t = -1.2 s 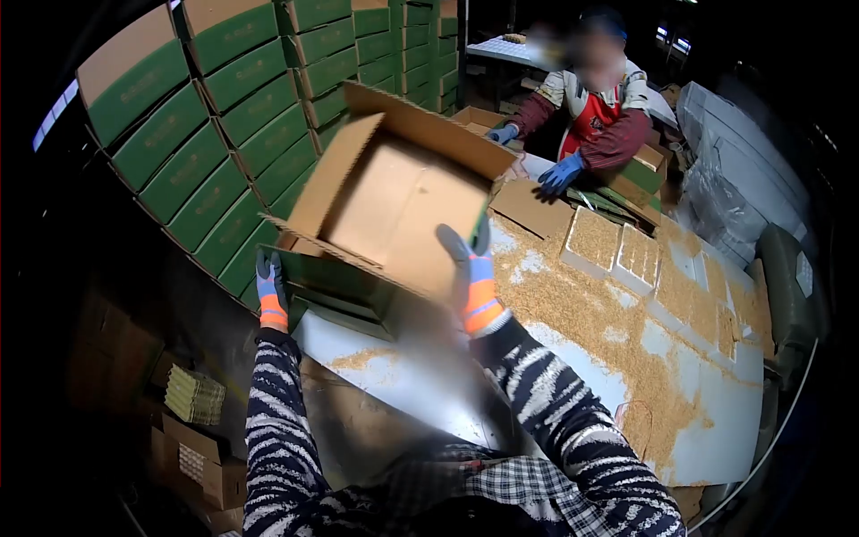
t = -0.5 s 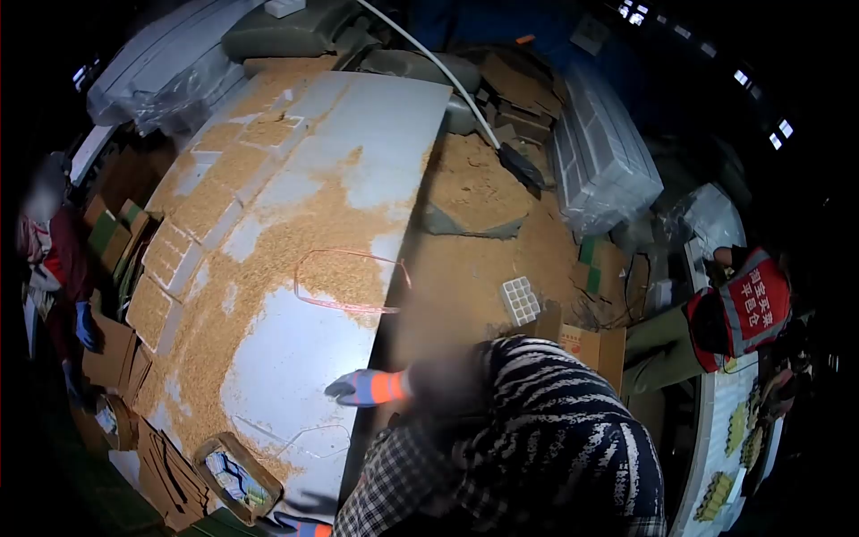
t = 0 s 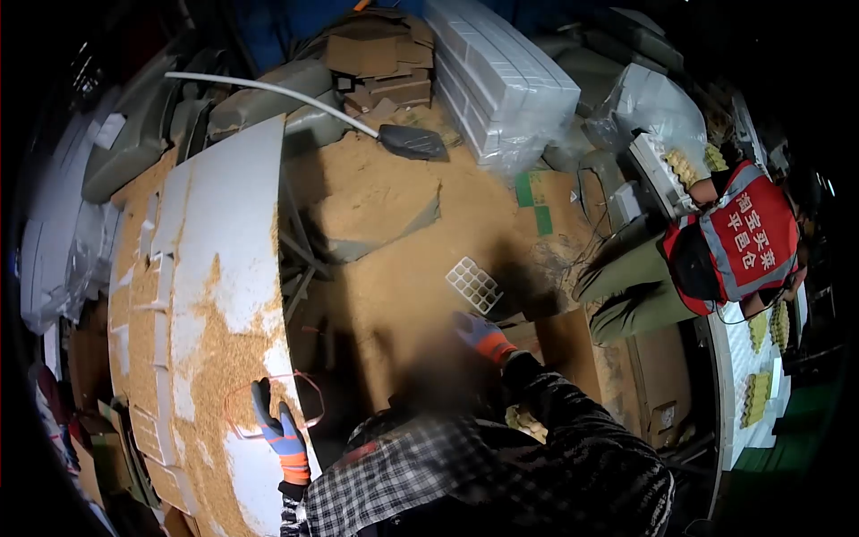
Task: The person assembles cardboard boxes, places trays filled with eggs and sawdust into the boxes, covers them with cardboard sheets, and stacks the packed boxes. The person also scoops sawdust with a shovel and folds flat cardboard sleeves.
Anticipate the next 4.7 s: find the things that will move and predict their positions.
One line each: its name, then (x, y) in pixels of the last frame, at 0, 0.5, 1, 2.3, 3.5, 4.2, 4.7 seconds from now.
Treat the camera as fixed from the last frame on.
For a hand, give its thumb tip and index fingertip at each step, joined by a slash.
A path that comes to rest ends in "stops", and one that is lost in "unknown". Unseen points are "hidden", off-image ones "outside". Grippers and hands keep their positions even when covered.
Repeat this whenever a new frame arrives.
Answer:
bundle of flat green and brown cardboard sleeves: hidden (403, 114) (403, 114) (417, 117) (397, 53) (303, 295) (247, 514)
left hand: (283, 406)/(256, 383) (342, 235)/(342, 221) (367, 145)/(370, 139) (474, 130)/(474, 131) (392, 154)/(381, 162) (373, 339)/(365, 346) outside
right hand: (455, 332)/(455, 316) (472, 244)/(471, 240) (465, 161)/(466, 160) (437, 138)/(437, 139) (399, 38)/(399, 38) (338, 235)/(331, 246) (277, 438)/(267, 466)

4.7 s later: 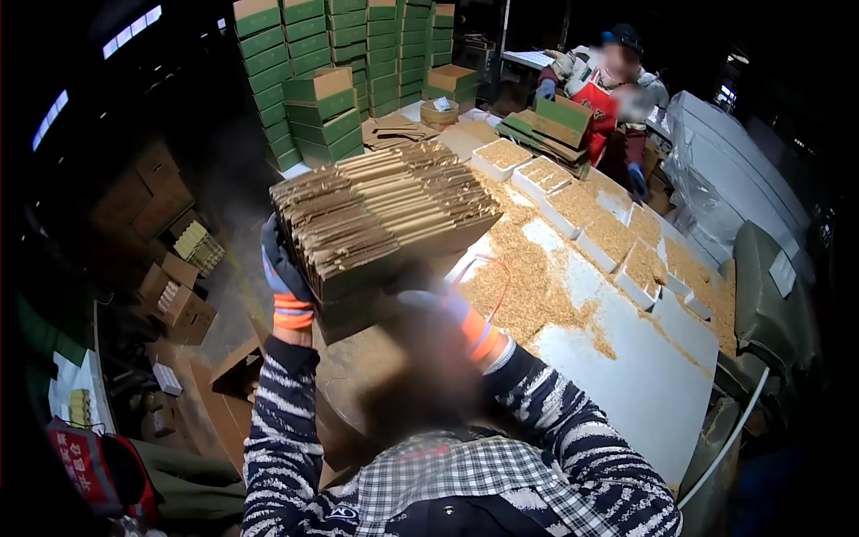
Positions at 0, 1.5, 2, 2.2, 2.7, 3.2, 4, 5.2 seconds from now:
bundle of flat green and brown cardboard sleeves: (383, 235) (424, 144) (442, 121) (495, 114) (334, 177) (344, 182) (424, 228) hidden
left hand: (270, 231)/(286, 209) (341, 61)/(362, 49) (316, 16)/outside (287, 95)/(307, 50) (300, 218)/(292, 182) (293, 260)/(308, 253) (430, 187)/(439, 194) (221, 225)/(225, 229)
right hand: (404, 313)/(393, 288) (462, 44)/(470, 34) (431, 35)/(443, 21) outside (350, 165)/(375, 138) (372, 271)/(376, 246) (457, 336)/(452, 330) (257, 195)/(256, 196)

